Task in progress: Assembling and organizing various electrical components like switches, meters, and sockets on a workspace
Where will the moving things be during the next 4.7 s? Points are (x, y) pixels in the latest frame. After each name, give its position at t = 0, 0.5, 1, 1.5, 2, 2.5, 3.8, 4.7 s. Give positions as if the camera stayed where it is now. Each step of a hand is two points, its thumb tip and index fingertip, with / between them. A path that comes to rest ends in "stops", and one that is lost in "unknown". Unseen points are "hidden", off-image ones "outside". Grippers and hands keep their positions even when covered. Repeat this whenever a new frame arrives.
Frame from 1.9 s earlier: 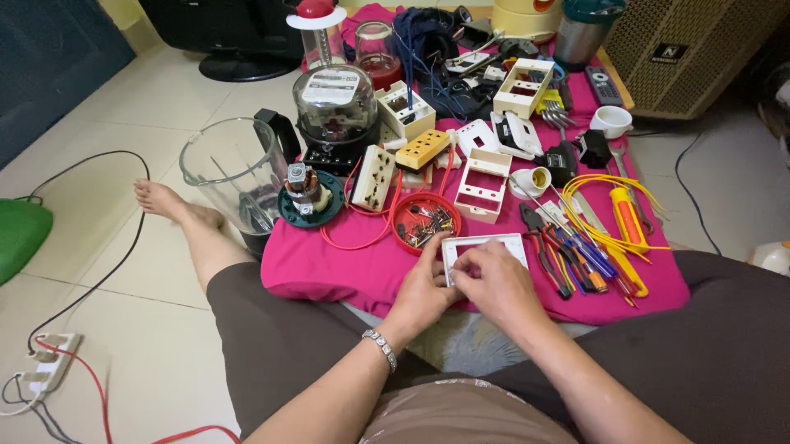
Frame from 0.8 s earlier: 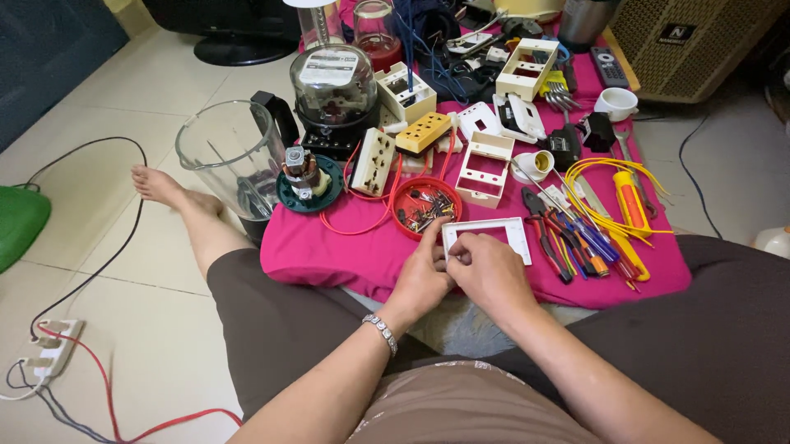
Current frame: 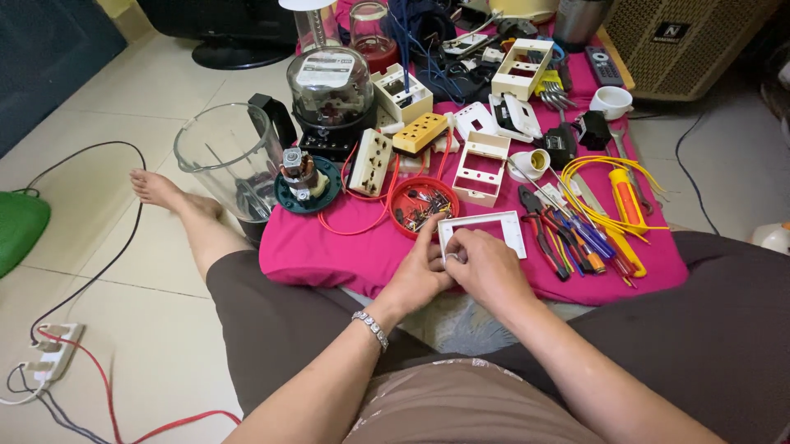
right hand: (447, 264)/(452, 256) (457, 267)/(450, 257) (444, 263)/(449, 255) (463, 264)/(457, 260) (453, 264)/(457, 259) (461, 268)/(454, 257) (458, 270)/(453, 272) (496, 263)/(496, 258)

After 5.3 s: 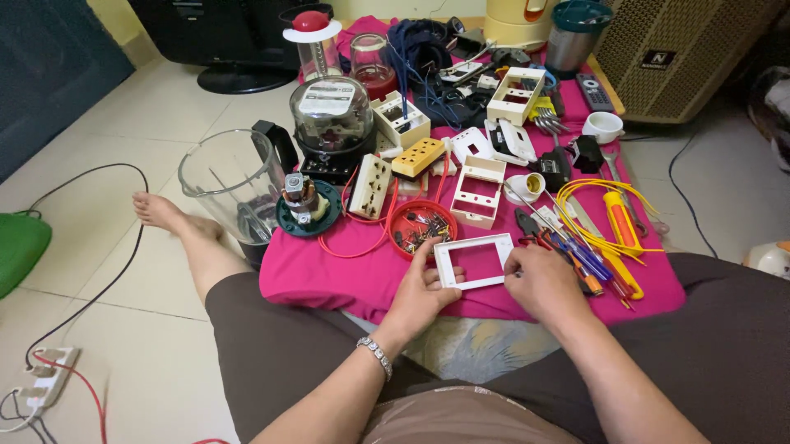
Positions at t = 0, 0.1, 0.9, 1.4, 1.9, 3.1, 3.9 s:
white rectangular switch plate frame: (475, 261) (475, 263) (475, 275) stops
left hand: (460, 295)/(434, 237) (460, 296)/(434, 238) (448, 268)/(443, 270) (449, 285)/(456, 255) stops
right hand: (512, 281)/(510, 280) (505, 283)/(503, 282) (505, 269)/(501, 262) (493, 255)/(491, 251) (495, 256)/(494, 250) (487, 256)/(482, 248) (478, 247)/(481, 242)

